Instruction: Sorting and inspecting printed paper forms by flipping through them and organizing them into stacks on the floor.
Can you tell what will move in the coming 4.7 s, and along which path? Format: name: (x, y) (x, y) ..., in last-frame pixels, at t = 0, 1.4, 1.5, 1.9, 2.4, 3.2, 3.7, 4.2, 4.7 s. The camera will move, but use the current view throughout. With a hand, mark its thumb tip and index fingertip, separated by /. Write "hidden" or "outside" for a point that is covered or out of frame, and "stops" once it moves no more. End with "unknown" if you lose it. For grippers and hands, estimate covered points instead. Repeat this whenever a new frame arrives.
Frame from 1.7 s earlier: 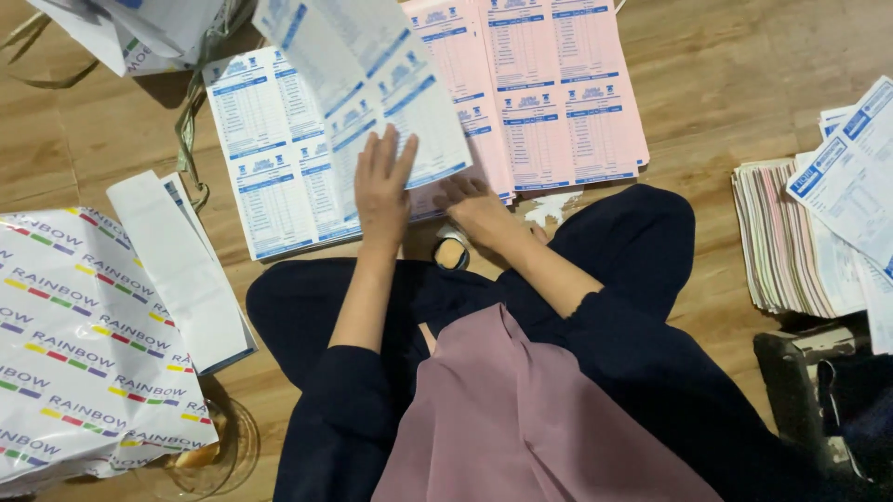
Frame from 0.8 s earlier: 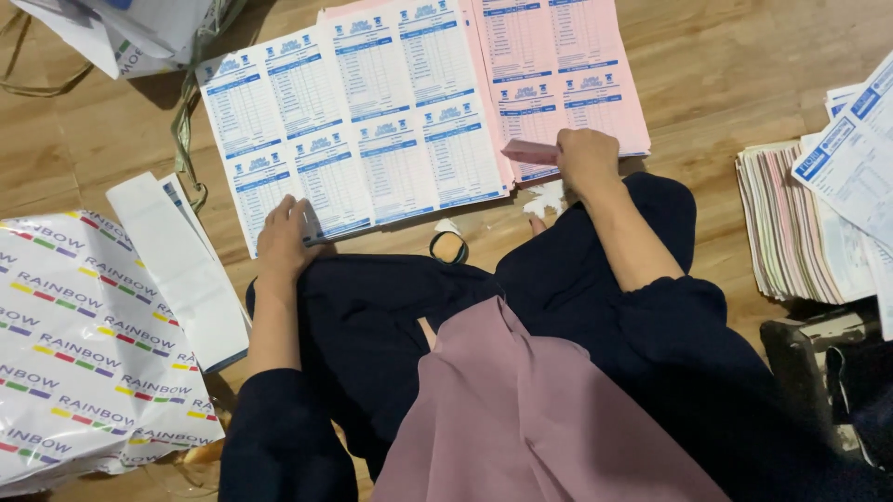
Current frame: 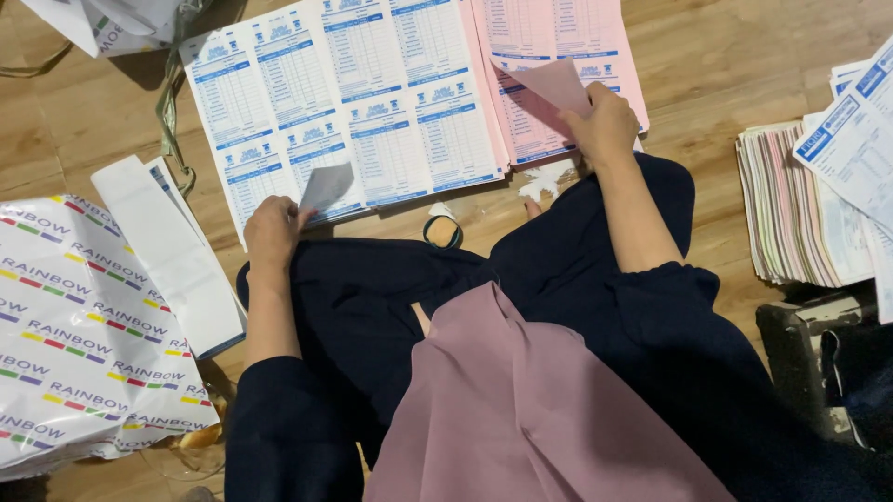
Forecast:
white printed form sheet: (272, 114) (296, 81) (344, 89) (410, 93) (413, 105) (413, 105) (413, 105) (413, 105) hidden
white printed form sheet: hidden (231, 144) (231, 144) (231, 144) (231, 144) (276, 133) (284, 93) (357, 101) (364, 76)
pink printed form sheet: (558, 67) (409, 95) (441, 96) hidden hidden hidden hidden hidden hidden
pink printed form sheet: hidden (552, 57) (552, 57) (552, 57) (558, 66) (559, 84) (543, 67) (476, 79) (467, 107)
left hand: (313, 213)/(294, 219) (315, 147)/(320, 114) (367, 136)/(375, 110) (459, 187)/(457, 146) (335, 222)/(333, 181) (299, 200)/(286, 212) (321, 126)/(322, 94) (321, 135)/(308, 121) (385, 114)/(403, 86)
right hand: (564, 115)/(587, 113) (420, 182)/(407, 176) (427, 192)/(408, 174) (540, 159)/(545, 127) (567, 141)/(561, 146) (575, 116)/(579, 112) (581, 99)/(588, 93) (474, 109)/(457, 97) (421, 189)/(417, 150)

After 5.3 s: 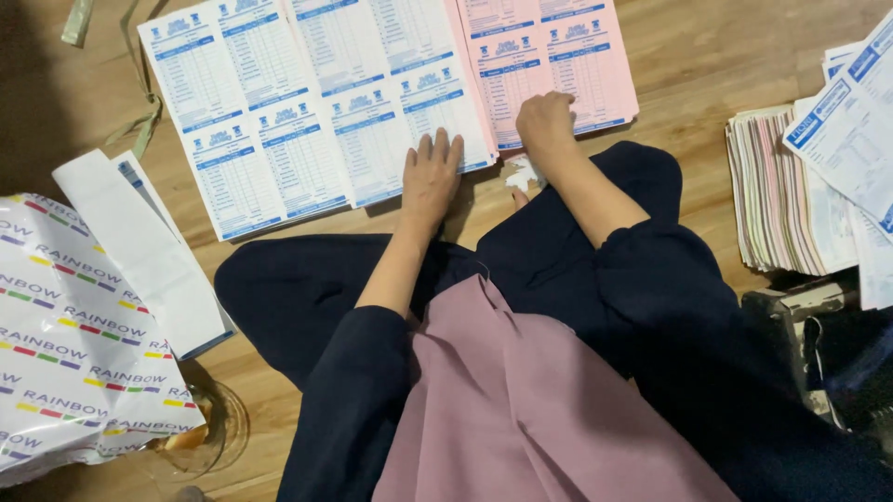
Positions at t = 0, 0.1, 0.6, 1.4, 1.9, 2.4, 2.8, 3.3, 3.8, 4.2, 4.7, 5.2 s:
white printed form sheet: (240, 114) (240, 114) (240, 114) (233, 116) (230, 109) (181, 113) (207, 81) (398, 84) (343, 121) stops
pink printed form sheet: (544, 45) (544, 45) (542, 43) (537, 38) (538, 32) (408, 63) (400, 81) hidden hidden hidden hidden hidden
pink printed form sheet: hidden hidden hidden hidden hidden (540, 48) (540, 48) (540, 48) (540, 48) (536, 57) (533, 25) (415, 44)
left hand: (454, 165)/(458, 136) (461, 174)/(458, 138) (311, 224)/(300, 162) (299, 216)/(293, 215) (261, 203)/(250, 229) (194, 196)/(212, 209) (270, 162)/(271, 122) (444, 183)/(443, 140) (303, 224)/(281, 170) (274, 207)/(279, 218) (282, 210)/(276, 219) (269, 204)/(261, 207)
right hand: (543, 136)/(540, 112) (539, 137)/(537, 128) (555, 123)/(557, 116) (551, 95)/(570, 89) (584, 59)/(595, 67) (406, 136)/(385, 131) (409, 185)/(392, 144) (527, 147)/(523, 113) (526, 145)/(521, 117) (540, 121)/(542, 119) (577, 77)/(587, 74) (405, 139)/(384, 128)

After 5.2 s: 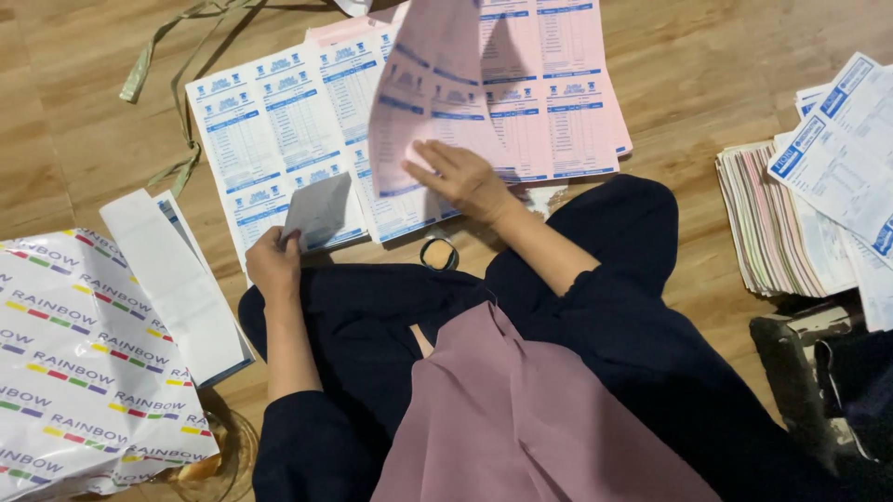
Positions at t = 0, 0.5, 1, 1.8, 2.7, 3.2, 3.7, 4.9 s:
white printed form sheet: (272, 146) (235, 118) (370, 121) (384, 78) (389, 47) outside outside (378, 125)
pink printed form sheet: (433, 91) (406, 120) (457, 115) hidden hidden hidden hidden hidden
stack of collated white and pink forms: (407, 125) (407, 125) (407, 125) (403, 105) (404, 110) (400, 99) (397, 89) (408, 117)
left hand: (296, 235)/(289, 237) (236, 206)/(225, 176) (419, 199)/(430, 185) (299, 77)/(287, 93) (354, 81)/(314, 88) (455, 204)/(450, 122) (454, 182)/(419, 112) (442, 269)/(436, 243)
right hand: (423, 172)/(405, 162) (420, 224)/(399, 195) (504, 120)/(511, 100) (448, 22)/(469, 19) (434, 39)/(454, 21) unknown

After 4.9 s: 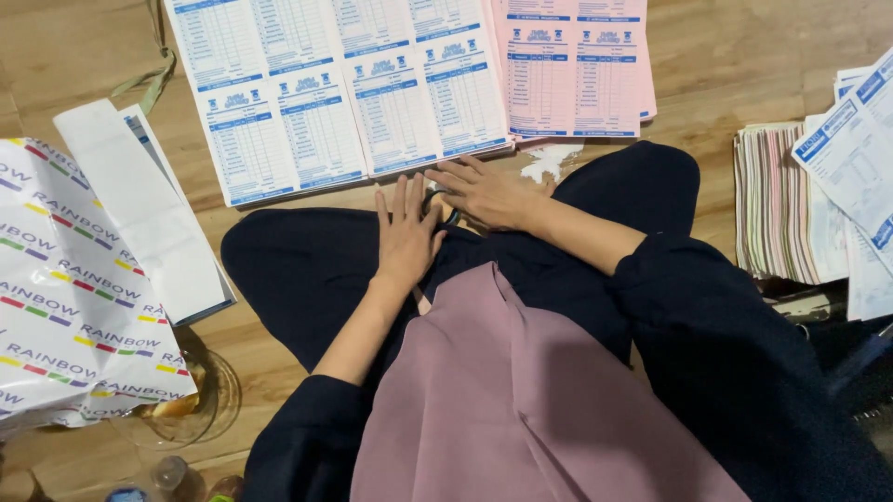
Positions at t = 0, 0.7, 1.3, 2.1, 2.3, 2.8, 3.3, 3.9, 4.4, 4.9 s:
white printed form sheet: (265, 84) (265, 84) (266, 80) (263, 84) (257, 82) (234, 57) (414, 39) (412, 61) stops
pink printed form sheet: (575, 42) (575, 42) (582, 44) (594, 27) (460, 53) (411, 58) hidden hidden hidden hidden
left hand: (445, 234)/(440, 206) (368, 173)/(357, 170) (299, 177)/(299, 183) (286, 171)/(283, 168) (272, 171)/(279, 159) (239, 144)/(221, 102) (433, 124)/(446, 99) (335, 193)/(306, 132) (295, 179)/(294, 171) (298, 188)/(293, 179)
right hand: (458, 213)/(441, 195) (518, 131)/(530, 107) (597, 106)/(594, 103) (559, 49)/(553, 38) (441, 105)/(433, 98) (428, 146)/(407, 136) (524, 119)/(534, 54) (581, 110)/(582, 116) (596, 98)/(613, 103) (586, 92)/(610, 98)

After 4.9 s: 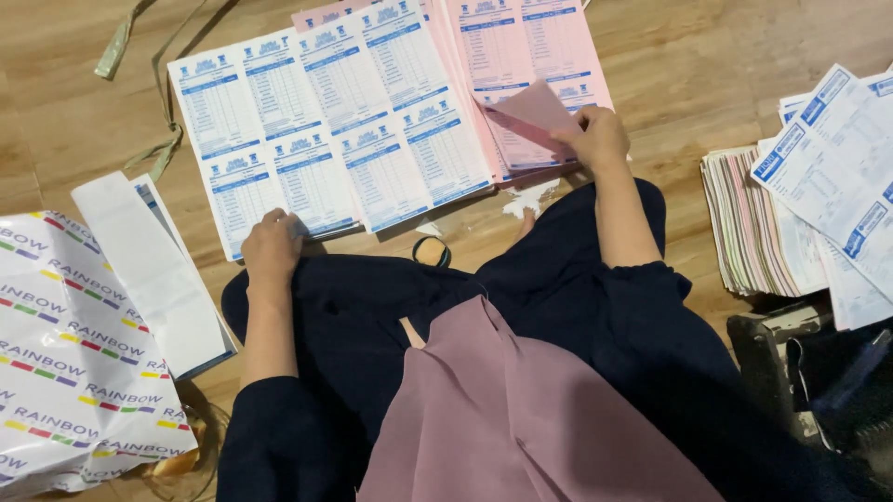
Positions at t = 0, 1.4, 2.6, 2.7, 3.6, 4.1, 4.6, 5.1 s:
white printed form sheet: (262, 139) (250, 124) (390, 121) (390, 121) hidden hidden hidden hidden
white printed form sheet: hidden (273, 143) (273, 143) (253, 133) (228, 121) (374, 89) (406, 103) (334, 117)
pink printed form sheet: (530, 77) (385, 105) hidden hidden hidden hidden hidden hidden
pink printed form sheet: hidden (536, 74) (538, 93) (539, 69) (381, 114) (461, 122) stops
left hand: (294, 236)/(289, 228) (228, 202)/(215, 173) (291, 237)/(290, 202) (290, 233)/(294, 220) (232, 215)/(227, 194) (396, 165)/(411, 138) (384, 199)/(372, 166) (328, 241)/(298, 176)
right hand: (554, 132)/(576, 135) (421, 193)/(404, 154) (567, 137)/(584, 138) (581, 104)/(596, 102) (418, 207)/(403, 183) (535, 167)/(538, 115) (564, 151)/(557, 157) (560, 148)/(570, 148)

